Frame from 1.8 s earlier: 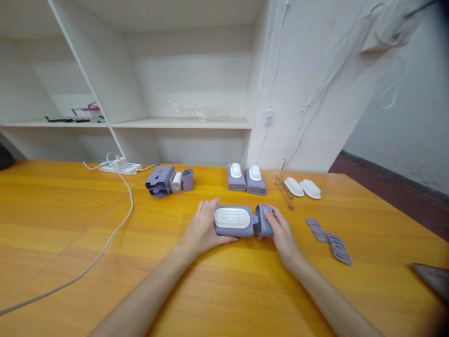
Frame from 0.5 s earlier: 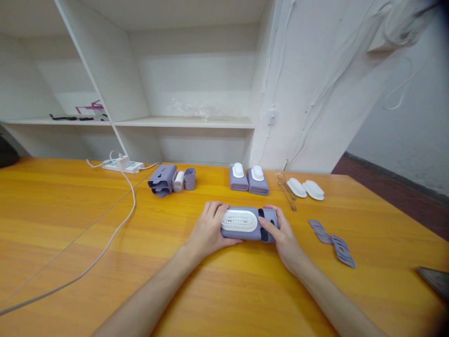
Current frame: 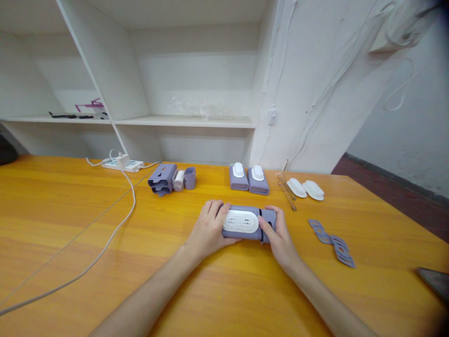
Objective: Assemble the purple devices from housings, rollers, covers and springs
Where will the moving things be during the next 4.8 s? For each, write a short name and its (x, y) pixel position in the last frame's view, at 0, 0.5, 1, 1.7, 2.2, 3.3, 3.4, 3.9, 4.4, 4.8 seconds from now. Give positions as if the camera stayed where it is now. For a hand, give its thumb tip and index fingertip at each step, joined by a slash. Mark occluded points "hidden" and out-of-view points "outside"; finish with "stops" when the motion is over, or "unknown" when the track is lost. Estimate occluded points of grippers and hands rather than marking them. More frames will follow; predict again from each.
purple device with white brush: (241, 224) (246, 228) (247, 226) (244, 219) (244, 219) (246, 220) (246, 219) (236, 217) (241, 211) (234, 210)
purple end cap: (269, 225) (270, 228) (271, 225) (267, 216) (267, 216) (269, 216) (270, 215) (260, 215) (258, 225) (236, 228)
left hand: (241, 238)/(234, 206) (248, 245)/(239, 210) (249, 244)/(239, 209) (239, 239)/(232, 205) (239, 240)/(234, 207) (241, 238)/(237, 208) (241, 237)/(237, 207) (230, 236)/(223, 202) (224, 220)/(225, 203) (242, 240)/(231, 215)
right hand: (263, 217)/(266, 209) (268, 214)/(266, 211) (267, 214)/(265, 210) (269, 212)/(269, 202) (266, 213)/(268, 202) (265, 211)/(269, 201) (266, 211)/(268, 202) (256, 225)/(263, 200) (244, 232)/(262, 208) (244, 236)/(244, 216)

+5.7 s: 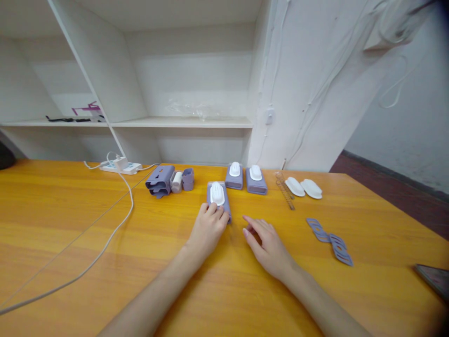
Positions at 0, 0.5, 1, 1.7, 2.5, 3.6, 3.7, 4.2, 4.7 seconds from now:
purple device with white brush: (218, 200) (216, 189) (218, 175) (222, 176) stops
purple end cap: (221, 211) (215, 204) hidden hidden hidden (221, 187) stops
purple housing with keyhole slots: (160, 176) (160, 176) (160, 176) (160, 176) (160, 176) (162, 174) (156, 172) (237, 205) (242, 211)
left hand: (226, 219)/(229, 217) (213, 207)/(222, 201) (229, 193)/(232, 177) (235, 196)/(237, 184) (239, 189)/(235, 181) (167, 182)/(159, 174) (163, 178)/(153, 169) (234, 223)/(235, 205) (215, 200)/(212, 189)
right hand: (247, 231)/(242, 219) (247, 231)/(242, 219) (247, 231)/(242, 220) (247, 231)/(242, 219) (247, 230)/(242, 219) (248, 231)/(242, 221) (248, 231)/(242, 221) (255, 227)/(257, 203) (256, 230)/(247, 211)

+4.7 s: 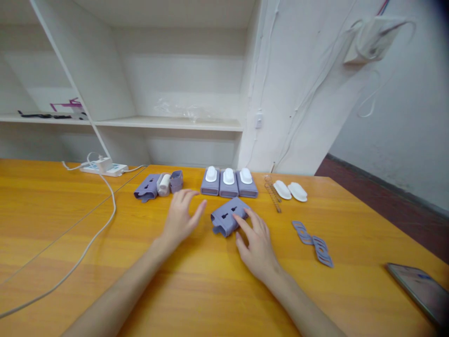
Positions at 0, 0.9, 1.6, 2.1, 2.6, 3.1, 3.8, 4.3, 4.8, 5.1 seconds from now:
purple housing with keyhole slots: (229, 216) (230, 214) (230, 214) (230, 215) (217, 210) (217, 210) (215, 210) (214, 213) (222, 223) (223, 222)
white roller: (165, 181) (160, 178) (248, 222) (261, 221) (253, 222) (248, 230) (239, 230) (242, 231) (248, 224) (245, 224)
translucent roller cover: (163, 183) (158, 179) (247, 220) (259, 221) (253, 219) (263, 215) (254, 208) stops
purple end cap: (176, 177) (189, 180) (197, 180) stops
left hand: (202, 205)/(199, 194) (160, 189)/(158, 188) (239, 236)/(241, 235) (230, 233)/(227, 217) (214, 222)/(210, 210) (215, 222)/(208, 210) (214, 223)/(213, 201) (215, 226)/(214, 204) (222, 238)/(222, 211) (222, 238)/(223, 207)
right hand: (243, 234)/(235, 216) (243, 235)/(235, 216) (251, 224)/(256, 205) (263, 216)/(269, 204) (251, 222)/(253, 205) (258, 214)/(268, 200) (236, 232)/(235, 221) (241, 227)/(240, 216) (250, 216)/(251, 213) (243, 218)/(244, 212)

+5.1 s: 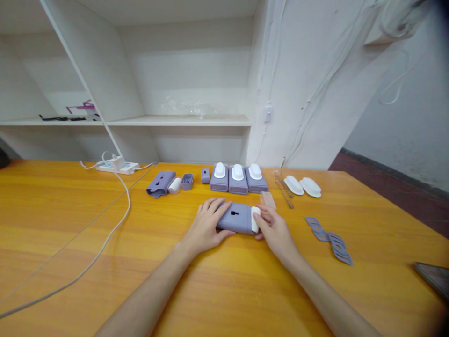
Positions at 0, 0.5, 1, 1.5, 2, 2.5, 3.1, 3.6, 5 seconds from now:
white roller: (255, 219) (256, 214) (255, 213) (255, 213) (255, 214) (255, 214) (255, 207) (261, 214) (260, 213)
left hand: (233, 232)/(234, 203) (235, 230)/(232, 198) (235, 231)/(233, 199) (236, 230)/(234, 200) (235, 231)/(234, 201) (234, 230)/(234, 202) (235, 221)/(231, 196) (239, 227)/(236, 198) (238, 226)/(237, 199)
right hand: (254, 213)/(255, 207) (249, 216)/(254, 203) (249, 214)/(253, 201) (250, 216)/(252, 204) (251, 215)/(250, 208) (250, 215)/(251, 204) (247, 221)/(259, 197) (261, 211)/(252, 203) (261, 210)/(255, 204)

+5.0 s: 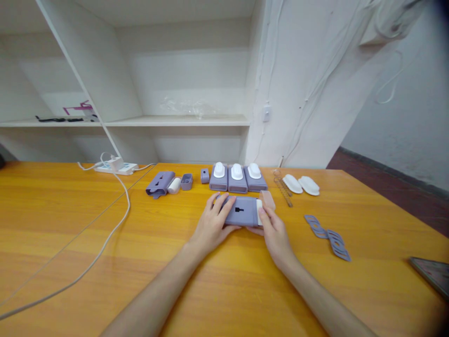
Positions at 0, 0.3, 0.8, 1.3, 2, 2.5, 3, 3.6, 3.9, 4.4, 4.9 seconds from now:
purple housing with keyhole slots: (239, 212) (237, 213) (237, 215) (233, 211) (233, 210) (228, 206) (219, 199) (231, 207) (234, 213) (237, 213) (240, 218)
white roller: (260, 212) (257, 209) (258, 214) (252, 208) (250, 207) (244, 198) (231, 187) (248, 206) (254, 214) (257, 214) (261, 218)
translucent roller cover: (267, 200) (267, 200) (267, 200) (267, 200) (263, 219) (254, 226) (238, 246) (262, 211) (257, 216) (261, 215) (265, 220)
left hand: (238, 225)/(237, 198) (240, 228)/(234, 195) (233, 227)/(233, 199) (231, 224)/(228, 197) (232, 223)/(226, 198) (228, 217)/(220, 194) (223, 208)/(209, 190) (234, 223)/(226, 193) (237, 227)/(232, 196) (235, 224)/(234, 197) (237, 229)/(238, 200)
right hand: (261, 208)/(255, 202) (257, 211)/(254, 201) (264, 208)/(262, 199) (274, 207)/(267, 201) (265, 209)/(269, 203) (251, 220)/(252, 213) (233, 257)/(237, 237) (264, 208)/(264, 197) (260, 210)/(257, 201) (264, 209)/(260, 200) (260, 212)/(261, 202)

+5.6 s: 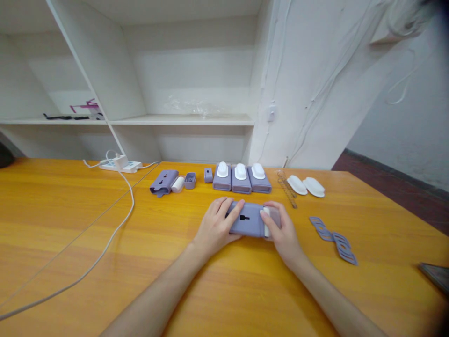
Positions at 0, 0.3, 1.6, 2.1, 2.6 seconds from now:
white roller: (267, 222) (268, 221) (270, 220) (268, 219) (260, 213)
translucent roller cover: (272, 223) (272, 222) (271, 221) (269, 220) (262, 215)
right hand: (263, 212)/(265, 207) (268, 209)/(268, 206) (259, 213)/(263, 206) (259, 212)/(262, 202) (293, 191)/(292, 184)

